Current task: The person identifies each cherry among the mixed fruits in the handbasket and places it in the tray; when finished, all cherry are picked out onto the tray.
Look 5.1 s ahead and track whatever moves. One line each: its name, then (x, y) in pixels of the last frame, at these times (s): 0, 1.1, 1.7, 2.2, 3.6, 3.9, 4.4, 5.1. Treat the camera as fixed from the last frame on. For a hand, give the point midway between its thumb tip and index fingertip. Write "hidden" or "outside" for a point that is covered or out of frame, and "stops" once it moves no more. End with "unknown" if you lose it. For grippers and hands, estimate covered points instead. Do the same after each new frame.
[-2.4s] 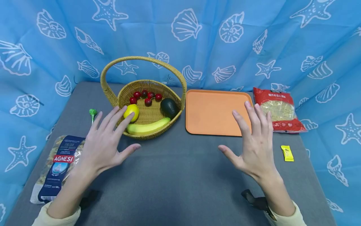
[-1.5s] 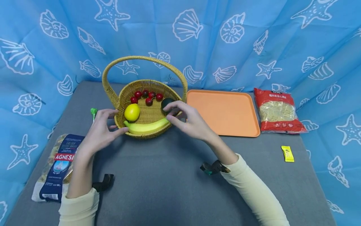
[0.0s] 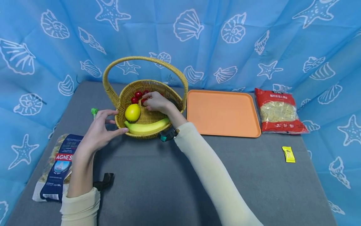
red cherry: (145, 102) (158, 109) (199, 109) (198, 97) hidden (196, 98) stops
right hand: (146, 100) (161, 110) (201, 110) (200, 98) (193, 102) (175, 106) (146, 99) (138, 97)

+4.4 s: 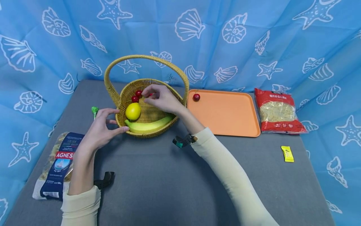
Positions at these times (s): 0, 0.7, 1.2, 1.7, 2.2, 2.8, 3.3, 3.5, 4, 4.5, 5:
red cherry: (135, 99) (135, 99) (132, 100) (138, 92) (147, 98) (183, 108) (210, 98) stops
right hand: (147, 98) (138, 96) (135, 95) (137, 93) (148, 97) (188, 107) (211, 99) (212, 98) (211, 97) (214, 95) (206, 99)

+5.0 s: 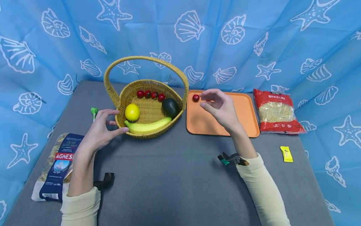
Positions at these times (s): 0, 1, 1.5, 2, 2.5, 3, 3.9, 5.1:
red cherry: (154, 95) hidden hidden (146, 100) (146, 102) (177, 115) (223, 98) hidden
right hand: (205, 100) (151, 98) (149, 93) (147, 100) (147, 102) (181, 116) (225, 97) (222, 93)

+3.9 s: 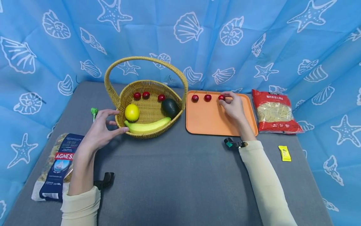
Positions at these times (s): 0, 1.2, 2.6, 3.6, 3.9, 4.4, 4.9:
red cherry: (161, 98) (161, 98) (161, 98) (145, 111) (144, 114) (145, 113) (162, 115)
right hand: (224, 97) (221, 93) (151, 94) (147, 110) (146, 115) (147, 114) (164, 116)

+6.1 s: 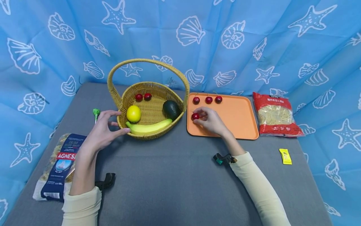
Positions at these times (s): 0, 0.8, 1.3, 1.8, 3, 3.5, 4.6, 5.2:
red cherry: (148, 97) (148, 97) (148, 97) (148, 97) (143, 108) (144, 106) (210, 114) (208, 115)
right hand: (197, 117) (193, 114) (156, 104) (145, 94) (145, 109) (144, 107) (211, 115) (211, 116)

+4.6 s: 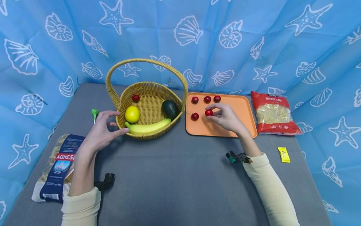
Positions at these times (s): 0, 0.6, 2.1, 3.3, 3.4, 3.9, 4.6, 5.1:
right hand: (210, 114) (209, 115) (143, 100) (136, 100) (137, 101) (137, 101) (136, 102) (138, 99)

